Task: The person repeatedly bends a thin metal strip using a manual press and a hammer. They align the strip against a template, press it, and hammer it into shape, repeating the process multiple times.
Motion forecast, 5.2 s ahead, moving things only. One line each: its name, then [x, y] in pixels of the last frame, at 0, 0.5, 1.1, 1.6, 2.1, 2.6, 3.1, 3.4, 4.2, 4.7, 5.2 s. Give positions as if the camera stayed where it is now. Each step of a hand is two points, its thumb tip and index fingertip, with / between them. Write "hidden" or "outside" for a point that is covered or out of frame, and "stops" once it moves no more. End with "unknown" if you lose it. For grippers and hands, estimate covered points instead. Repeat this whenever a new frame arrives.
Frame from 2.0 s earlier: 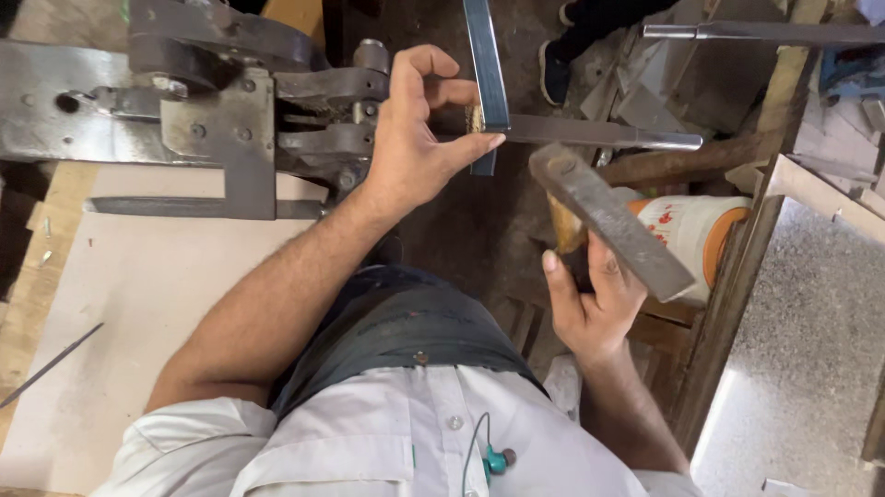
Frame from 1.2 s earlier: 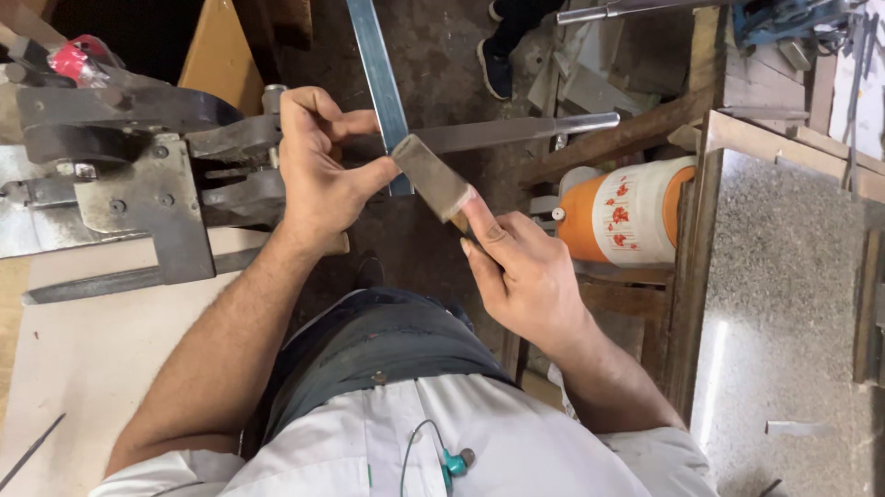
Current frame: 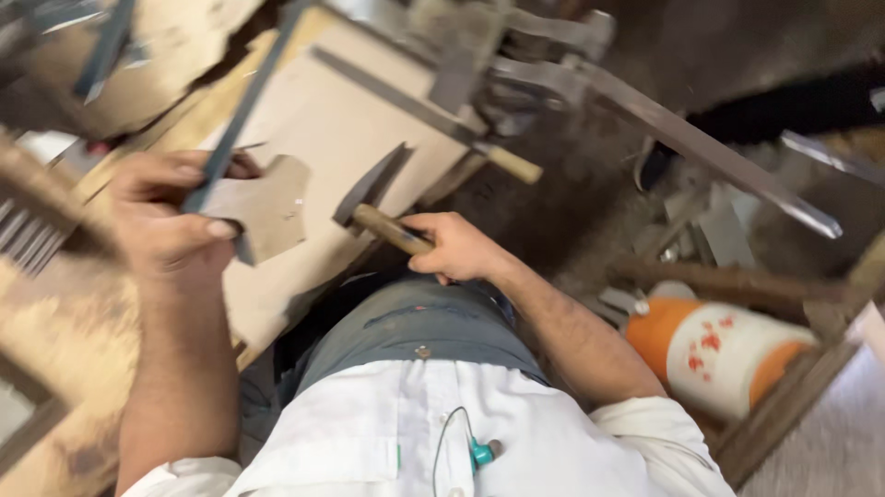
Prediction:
thin blue steel strip: [241, 117] [259, 171] [293, 172] [292, 180] [280, 182] [266, 206] [206, 259] [201, 272] [204, 280] [306, 126] outside
wooden-handled hammer: [380, 224] [231, 183] stops
Y-shaped wooden template: [265, 210] [218, 252] [256, 226] [226, 226] [225, 216] [231, 221] [217, 241] [218, 241] [235, 250] [164, 246] [164, 246]
long steel press lever: [712, 152] [712, 152] [712, 152] [712, 152] [712, 152] [712, 152] [712, 152] [712, 152] [712, 152] [712, 152] [728, 211]
left hand: [224, 231]/[188, 180] [268, 257]/[243, 223] [295, 238]/[297, 214] [318, 237]/[321, 225] [317, 231]/[319, 228] [310, 237]/[285, 237] [297, 285]/[307, 271] [297, 292]/[314, 269] [300, 295]/[318, 275] [265, 209]/[290, 180] [266, 31]/outside
right hand: [413, 264]/[394, 231] [308, 273]/[319, 184] [328, 251]/[304, 202] [341, 242]/[310, 175] [342, 235]/[297, 195] [353, 237]/[310, 177] [349, 233]/[283, 213] [333, 235]/[277, 218] [332, 238]/[280, 222] [466, 180]/[481, 115] [634, 180]/[672, 177]

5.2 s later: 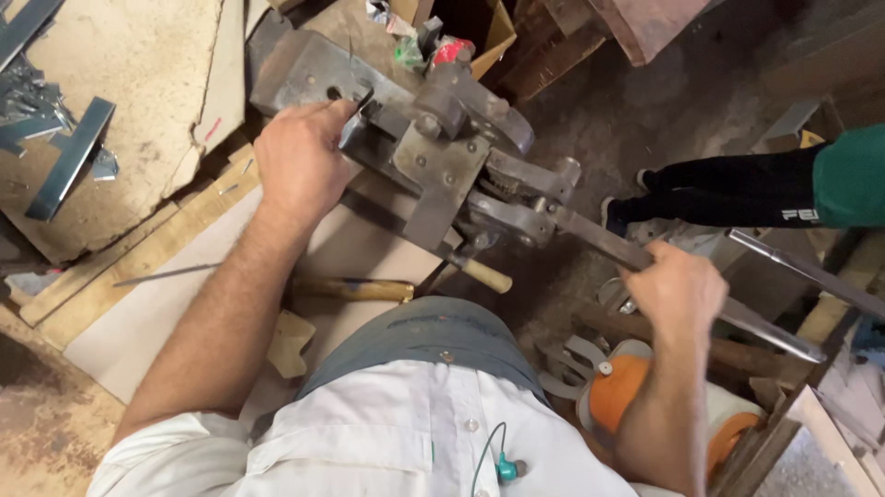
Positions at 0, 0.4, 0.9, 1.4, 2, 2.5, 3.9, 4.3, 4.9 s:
thin blue steel strip: [362, 102] [361, 95] [357, 90] [360, 87] [349, 93] [349, 123] [302, 325] [314, 299] [331, 294]
Y-shaped wooden template: [289, 342] [289, 342] [289, 342] [289, 342] [289, 342] [289, 342] [306, 386] [320, 364] [335, 360]
long steel press lever: [684, 283] [683, 295] [702, 305] [697, 312] [696, 316] [663, 297] [638, 282] stops
left hand: [328, 139]/[354, 107] [333, 139]/[352, 109] [331, 133]/[353, 101] [338, 132]/[355, 104] [325, 137]/[353, 105] [317, 160]/[344, 122] [344, 395]/[312, 353] [343, 372]/[318, 337] [330, 360]/[333, 345]
right hand: [616, 260]/[644, 258] [645, 284]/[648, 271] [644, 294]/[651, 276] [640, 302]/[648, 286] [626, 300]/[640, 286] [599, 283]/[622, 257] [348, 372]/[312, 322] [349, 362]/[330, 311] [358, 365]/[351, 304]

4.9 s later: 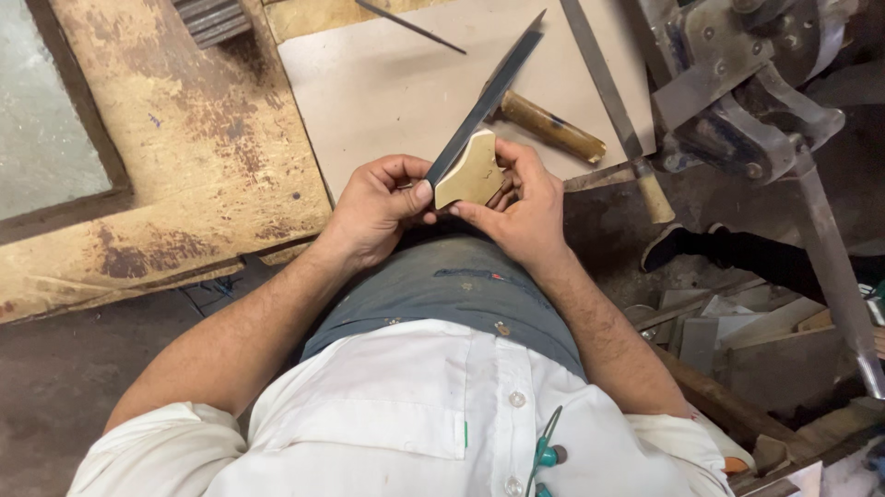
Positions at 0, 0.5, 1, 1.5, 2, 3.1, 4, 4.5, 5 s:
thin blue steel strip: [470, 121] [463, 124] [440, 188] [455, 249] [448, 216] [474, 114] [487, 122] [493, 118] [520, 57]
Y-shaped wooden template: [470, 174] [469, 174] [472, 172] [472, 172] [472, 172] [483, 169] [486, 177] [495, 173] [483, 145]
left hand: [428, 186]/[435, 175] [418, 188]/[419, 177] [425, 202]/[432, 195] [443, 287]/[445, 263] [423, 232]/[425, 213] [433, 183]/[437, 179] [434, 179]/[436, 175] [441, 177]/[441, 174] [478, 139]/[475, 114]
right hand: [455, 206]/[488, 142] [462, 184]/[484, 138] [474, 195]/[467, 200] [471, 251]/[484, 240] [474, 195]/[483, 164] [469, 211]/[495, 167] [455, 220]/[504, 186] [463, 213]/[505, 180] [499, 197]/[530, 152]

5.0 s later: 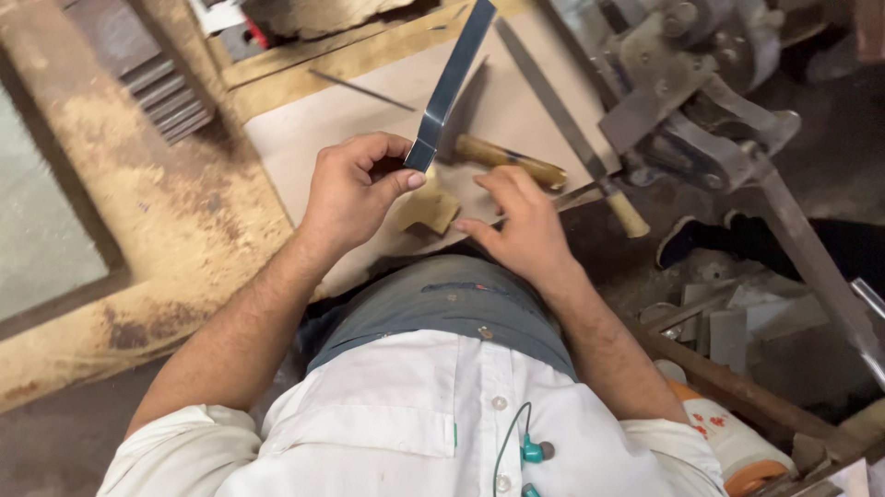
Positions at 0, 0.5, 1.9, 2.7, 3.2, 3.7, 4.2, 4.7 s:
thin blue steel strip: [442, 99] outside outside outside outside [352, 154] [430, 183] [449, 174]
Y-shaped wooden template: [429, 207] [429, 207] [429, 207] [429, 207] [429, 207] [405, 243] [439, 219] [451, 226]
long steel press lever: [823, 269] [811, 275] [839, 329] [824, 329] [802, 289] stops
left hand: [423, 179]/[415, 158] [532, 31]/[538, 10] outside outside [532, 38]/[511, 29] [311, 188]/[313, 196] [380, 212]/[389, 229] [407, 222]/[407, 231]
right hand: [460, 226]/[479, 178] [719, 242]/[780, 223] [738, 283]/[769, 303] [730, 277]/[754, 289] [676, 216]/[728, 200] [405, 272]/[421, 215] [434, 244]/[461, 196] [444, 251]/[476, 205]

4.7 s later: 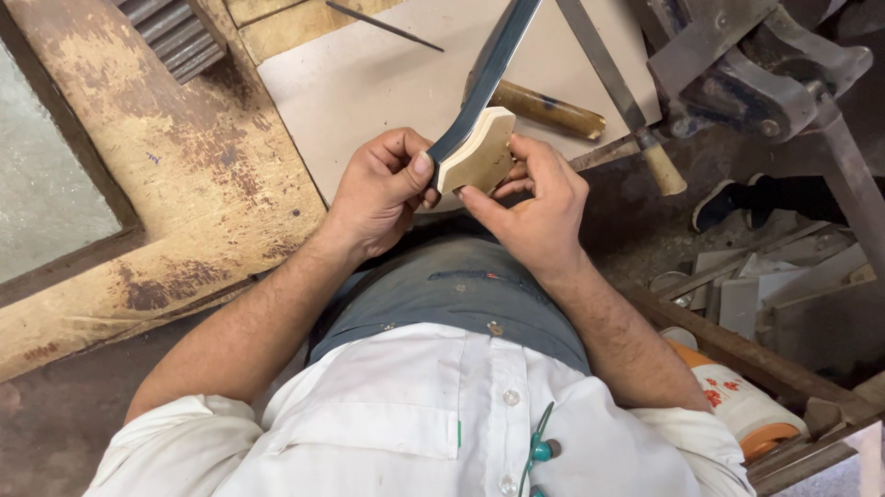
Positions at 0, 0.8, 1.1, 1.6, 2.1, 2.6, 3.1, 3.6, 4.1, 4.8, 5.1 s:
thin blue steel strip: [477, 99] [454, 94] [440, 84] [523, 163] outside outside outside outside outside outside outside
long steel press lever: [860, 200] [860, 200] [860, 200] [860, 200] [866, 288] outside [877, 337] outside [878, 355] [863, 337] [851, 312]
left hand: [426, 155]/[425, 165] [420, 148]/[421, 157] [426, 159]/[429, 157] [503, 137]/[523, 134] outside outside outside outside outside outside outside
right hand: [466, 190]/[506, 138] [465, 181]/[498, 128] [462, 190]/[485, 135] [569, 151]/[556, 140] [771, 241]/[832, 237] [833, 298]/[856, 296] [802, 284]/[810, 300] [808, 286]/[835, 308] [801, 296]/[812, 301] [785, 275]/[797, 279] [759, 261]/[810, 263]

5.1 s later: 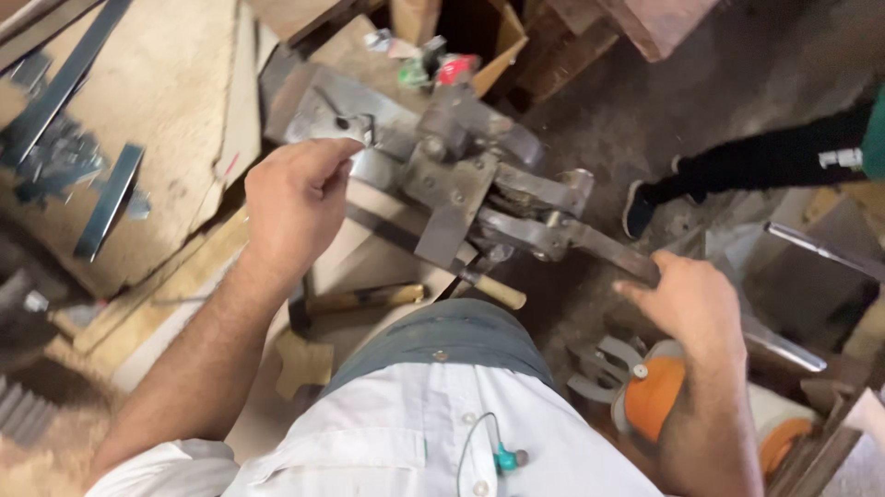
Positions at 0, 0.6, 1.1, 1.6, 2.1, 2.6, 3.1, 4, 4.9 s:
thin blue steel strip: [351, 130] [277, 319] [303, 309] [313, 301] [315, 288] [322, 290] [341, 218] [379, 84] [372, 70]
Y-shaped wooden template: [301, 363] [301, 363] [309, 339] [303, 346] [304, 347] [319, 336] [301, 332] stops
long steel press lever: [694, 294] [650, 247] [650, 247] [650, 247] [650, 247] [650, 247] [650, 247] [729, 245] [730, 249]
left hand: [341, 165]/[353, 148] [291, 380]/[302, 369] [331, 368]/[302, 342] [338, 363]/[310, 337] [328, 351]/[313, 327] [315, 340]/[304, 331] [326, 271]/[325, 265] [350, 105]/[349, 95] [346, 100]/[352, 81]
right hand: [617, 285]/[654, 267] [392, 337]/[384, 312] [359, 341]/[353, 297] [347, 358]/[333, 297] [338, 350]/[339, 299] [352, 311]/[354, 286] [503, 220]/[518, 200] [657, 246]/[695, 233] [654, 245]/[685, 237]

